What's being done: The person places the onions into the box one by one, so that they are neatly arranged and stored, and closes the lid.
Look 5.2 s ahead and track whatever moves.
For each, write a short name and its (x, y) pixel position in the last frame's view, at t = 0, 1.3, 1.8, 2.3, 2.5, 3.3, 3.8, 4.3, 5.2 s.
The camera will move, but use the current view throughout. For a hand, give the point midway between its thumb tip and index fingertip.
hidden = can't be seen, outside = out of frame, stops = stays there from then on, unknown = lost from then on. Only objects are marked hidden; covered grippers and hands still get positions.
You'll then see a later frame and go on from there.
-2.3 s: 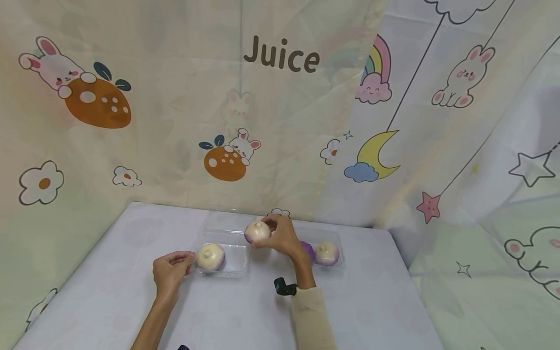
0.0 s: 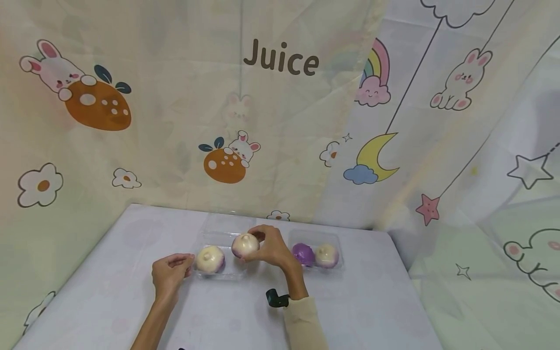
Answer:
white and purple onion: (245, 247) (236, 255) stops
right hand: (245, 249) (235, 257) (234, 260) (233, 263) (233, 264) (232, 264) (235, 262) (235, 260) (241, 234)

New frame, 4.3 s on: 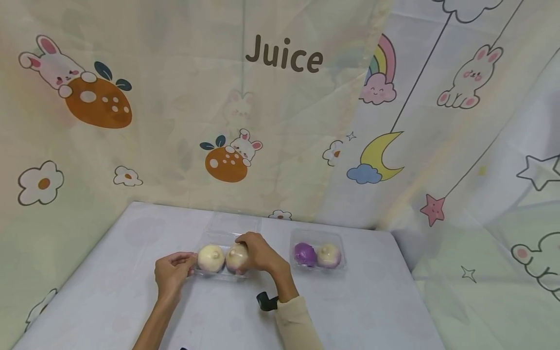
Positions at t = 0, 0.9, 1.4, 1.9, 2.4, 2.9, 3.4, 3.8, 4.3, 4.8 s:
right hand: (236, 259) (243, 233) (257, 225) (265, 228) (261, 229) (262, 227) (263, 226) (262, 225) (263, 222) (265, 222)

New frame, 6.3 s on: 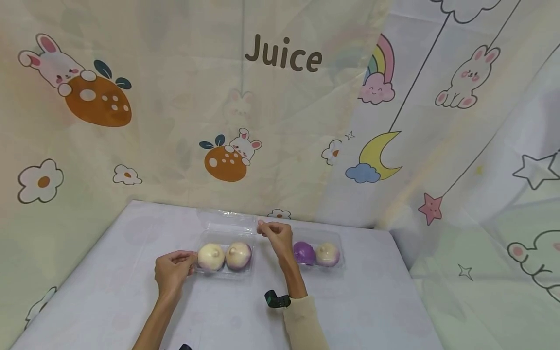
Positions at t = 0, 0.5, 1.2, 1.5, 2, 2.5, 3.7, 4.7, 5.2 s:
right hand: (260, 227) (260, 229) (259, 230) (259, 233) (258, 237) (257, 240) (256, 244) stops

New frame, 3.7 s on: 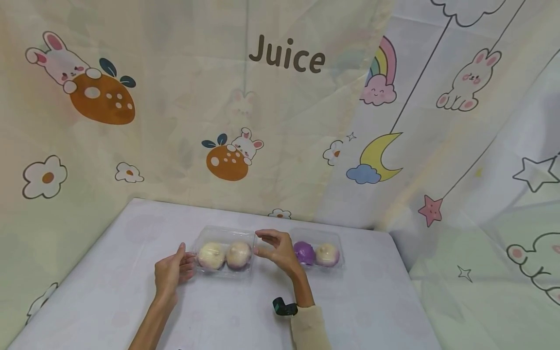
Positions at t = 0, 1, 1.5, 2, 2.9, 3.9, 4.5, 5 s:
left hand: (188, 252) (191, 260) (192, 263) (193, 264) (192, 265) (194, 269) stops
right hand: (257, 243) (256, 243) (255, 244) (259, 240) (255, 269) (252, 276) stops

